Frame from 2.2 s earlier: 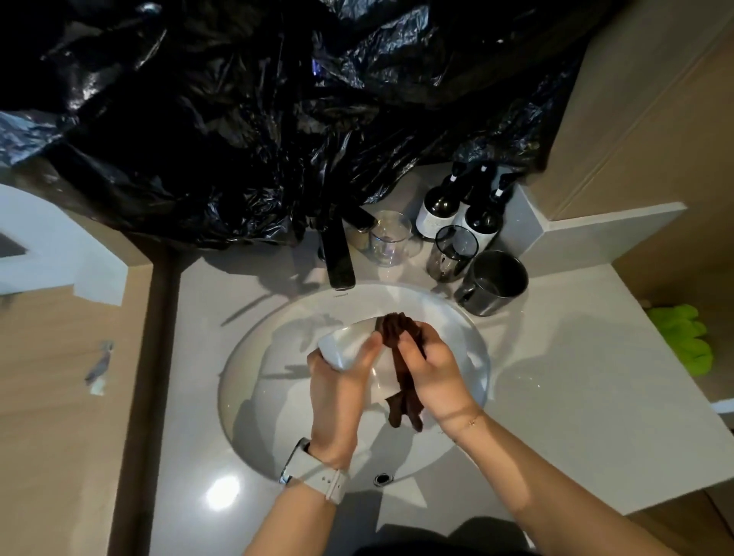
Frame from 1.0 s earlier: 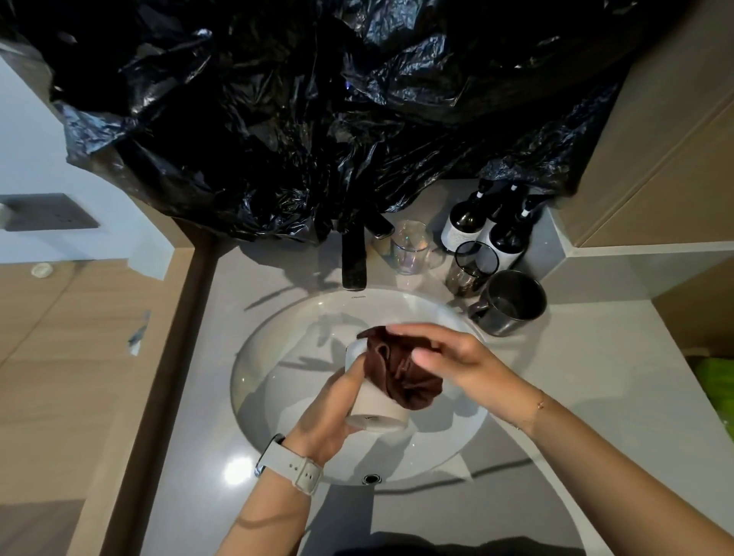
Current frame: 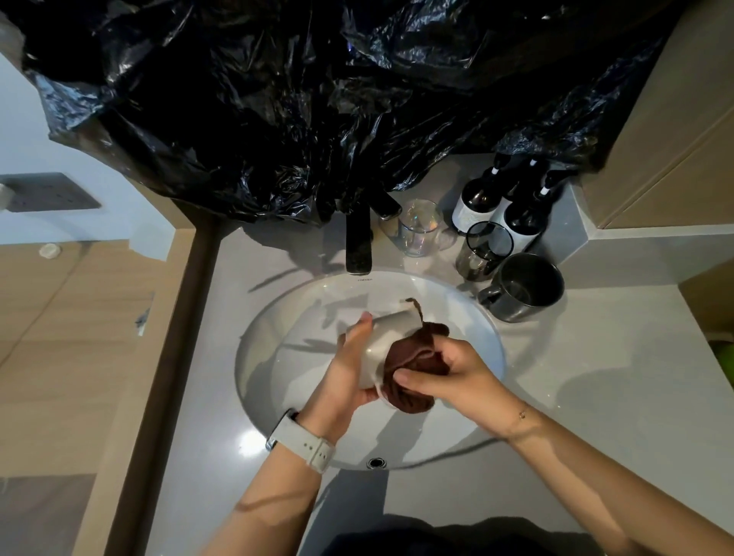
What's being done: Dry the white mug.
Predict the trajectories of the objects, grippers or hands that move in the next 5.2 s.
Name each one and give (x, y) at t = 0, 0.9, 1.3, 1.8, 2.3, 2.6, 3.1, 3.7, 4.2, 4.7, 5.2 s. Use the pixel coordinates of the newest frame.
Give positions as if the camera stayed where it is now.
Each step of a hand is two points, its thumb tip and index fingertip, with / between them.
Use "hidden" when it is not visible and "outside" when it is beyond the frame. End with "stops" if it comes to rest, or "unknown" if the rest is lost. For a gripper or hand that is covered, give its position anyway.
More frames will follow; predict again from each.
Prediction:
white ceramic mug: (385, 347) (391, 369) (393, 361) (403, 371) (410, 382) (410, 370) (409, 399) (413, 391) (417, 383) (412, 375) (407, 399)
brown cloth: (414, 367) (392, 363) (409, 375) (433, 369) (426, 381) (424, 386) (430, 422) (430, 403) (435, 419) (432, 417) (437, 408)
left hand: (370, 309)/(390, 326) (378, 340)/(369, 351) (384, 327)/(383, 339) (393, 345)/(396, 340) (389, 332)/(400, 354) (388, 323)/(405, 349) (398, 387)/(410, 365) (406, 366)/(402, 370) (387, 358)/(407, 360) (378, 343)/(416, 353) (402, 399)/(403, 360)
right hand: (398, 377)/(396, 357) (391, 367)/(390, 341) (395, 392)/(403, 384) (413, 354)/(398, 352) (407, 381)/(398, 367) (410, 384)/(408, 372) (413, 411)/(404, 407) (416, 384)/(407, 379) (410, 423)/(408, 404) (403, 424)/(407, 408) (410, 372)/(397, 376)

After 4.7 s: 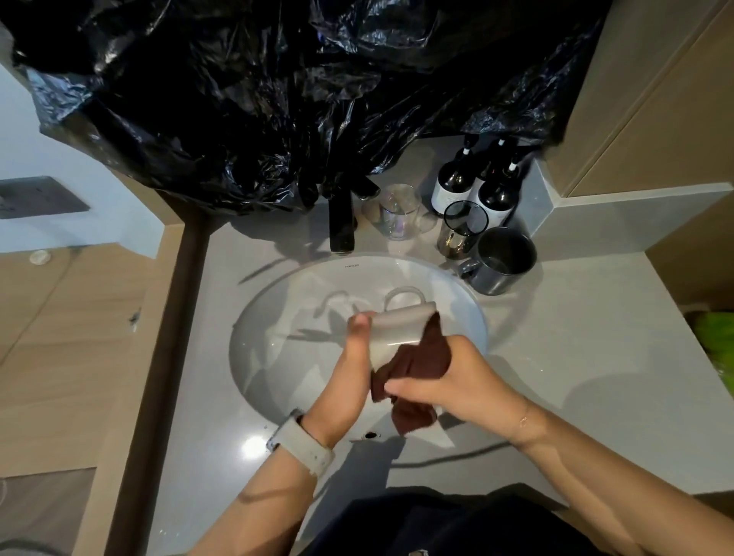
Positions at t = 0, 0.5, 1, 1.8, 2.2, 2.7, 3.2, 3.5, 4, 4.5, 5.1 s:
white ceramic mug: (396, 338) (392, 359) (389, 345) (385, 351) (372, 349) (376, 352) (381, 330) (377, 328) (379, 337) (353, 321) (374, 335)
brown cloth: (415, 374) (420, 364) (405, 379) (398, 365) (393, 384) (412, 368) (463, 299) (430, 317) (426, 342) (411, 340) (405, 307)
left hand: (362, 309)/(399, 319) (386, 358)/(387, 326) (361, 314)/(411, 351) (364, 313)/(389, 330) (385, 350)/(404, 368) (394, 331)/(404, 335) (373, 311)/(388, 310) (372, 310)/(382, 304) (381, 322)/(382, 310) (315, 293)/(368, 300) (342, 298)/(375, 303)
right hand: (389, 381)/(393, 368) (392, 331)/(382, 340) (380, 387)/(385, 375) (378, 343)/(372, 335) (372, 389)/(375, 374) (390, 372)/(392, 358) (453, 284)/(448, 276) (440, 307)/(413, 302) (413, 319)/(414, 317) (400, 339)/(398, 326) (383, 308)/(399, 307)

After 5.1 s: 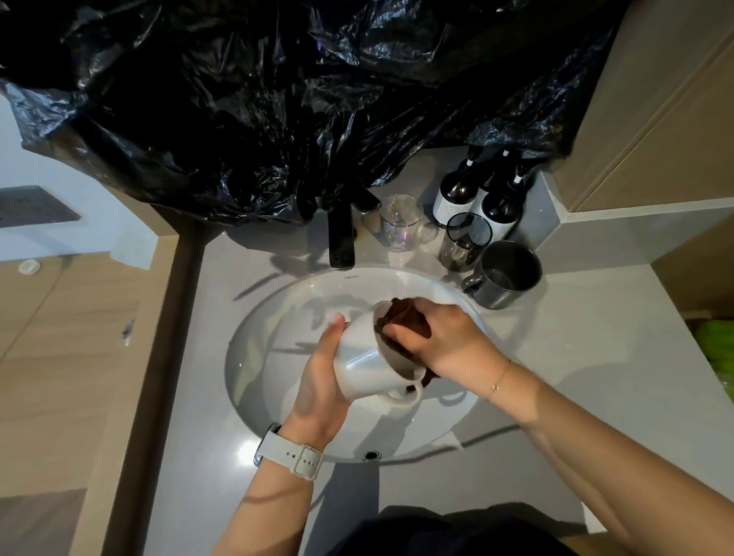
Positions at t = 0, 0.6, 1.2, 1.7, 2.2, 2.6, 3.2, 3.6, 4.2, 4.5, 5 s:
white ceramic mug: (375, 357) (372, 358) (375, 374) (361, 356) (398, 356) (387, 366) (384, 379) (368, 382) (362, 360) (370, 344) (385, 345)
brown cloth: (407, 327) (406, 338) (437, 369) (441, 324) (457, 353) (440, 350) (406, 338) (389, 349) (397, 350) (419, 355) (430, 366)
left hand: (342, 318)/(377, 323) (340, 319)/(374, 327) (372, 357)/(372, 329) (337, 312)/(372, 321) (362, 329)/(388, 326) (357, 345)/(373, 339) (355, 357)/(379, 351) (342, 358)/(365, 352) (342, 342)/(350, 333) (358, 325)/(368, 323) (377, 333)/(385, 332)
right hand: (385, 328)/(401, 327) (378, 327)/(403, 333) (401, 357)/(417, 356) (439, 296)/(425, 293) (442, 319)/(436, 322) (422, 357)/(422, 346) (389, 355)/(386, 340) (374, 373)/(371, 340) (366, 347)/(377, 330) (383, 367)/(419, 321) (403, 340)/(389, 333)

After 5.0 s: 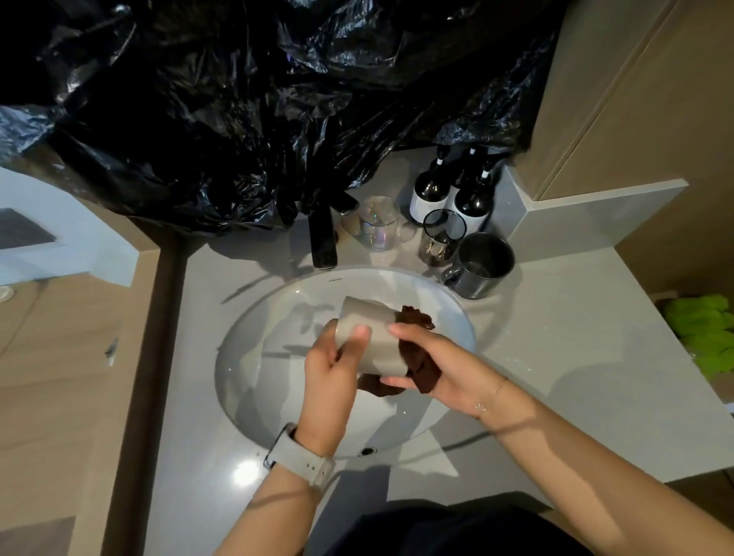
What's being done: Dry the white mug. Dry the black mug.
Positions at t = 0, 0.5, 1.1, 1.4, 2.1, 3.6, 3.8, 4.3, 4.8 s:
white ceramic mug: (372, 336) (259, 295) (209, 267) stops
brown cloth: (415, 352) (386, 347) (363, 333) (419, 314) (573, 311) (364, 300) (357, 317) (357, 318) (368, 324)
black mug: (481, 265) (481, 265) (481, 265) (481, 265) (480, 263) (351, 337) stops
left hand: (363, 325)/(371, 324) (274, 305)/(271, 300) (223, 286)/(220, 285) (259, 297)/(253, 274) (460, 281)/(457, 276) (327, 327)/(317, 352) (328, 333)/(320, 356) (333, 325)/(323, 352) (340, 329)/(326, 356)
right hand: (388, 328)/(374, 325) (362, 345)/(365, 343) (343, 338)/(348, 331) (392, 326)/(399, 310) (540, 317)/(550, 295) (389, 288)/(374, 294) (369, 343)/(352, 347) (376, 388)/(380, 392) (377, 368)/(365, 320)

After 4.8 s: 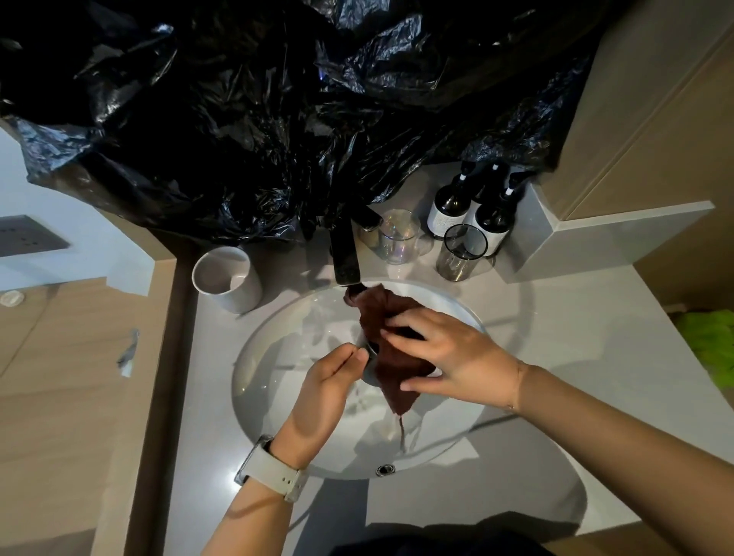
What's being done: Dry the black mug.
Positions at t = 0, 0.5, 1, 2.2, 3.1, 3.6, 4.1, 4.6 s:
brown cloth: (393, 344) (411, 355) (399, 362) (394, 428) (409, 403) (408, 431) (406, 409) (426, 434)
black mug: (376, 361) (392, 351) (394, 343) (392, 386) (400, 372) (389, 398) (390, 386) (400, 396)
left hand: (367, 350)/(354, 378) (397, 350)/(374, 375) (389, 325)/(386, 328) (370, 356)/(399, 379) (383, 346)/(407, 368) (387, 364)/(395, 402) (384, 368)/(389, 368) (385, 352)/(399, 406)
right hand: (403, 389)/(390, 339) (398, 389)/(413, 377) (397, 377)/(385, 358) (388, 445)/(376, 407) (396, 405)/(387, 385) (388, 451)/(377, 426) (390, 396)/(381, 392) (400, 449)/(392, 431)

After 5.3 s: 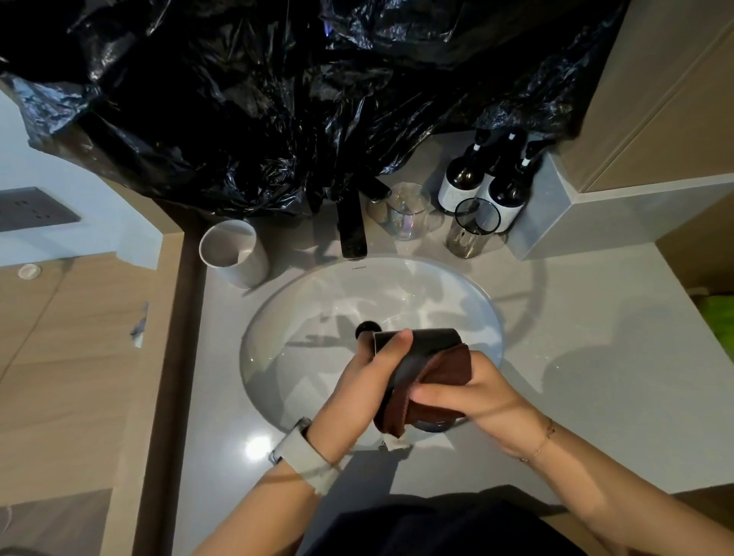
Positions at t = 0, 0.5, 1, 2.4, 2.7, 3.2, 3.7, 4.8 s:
brown cloth: (430, 384) (406, 378) (419, 361) (419, 350) (423, 324) (418, 345) (411, 315) (419, 361)
black mug: (413, 361) (398, 360) (389, 367) (385, 361) (385, 357) (383, 349) (384, 353) (367, 341)
left hand: (408, 324)/(409, 335) (367, 322)/(398, 338) (375, 345)/(385, 335) (342, 325)/(372, 350) (354, 343)/(359, 341) (342, 313)/(364, 336) (380, 359)/(361, 340) (341, 302)/(378, 311)
right hand: (411, 394)/(402, 376) (389, 376)/(384, 364) (399, 344)/(387, 346) (401, 374)/(392, 357) (406, 324)/(394, 330) (395, 365)/(391, 357) (392, 326)/(386, 332) (403, 367)/(416, 367)

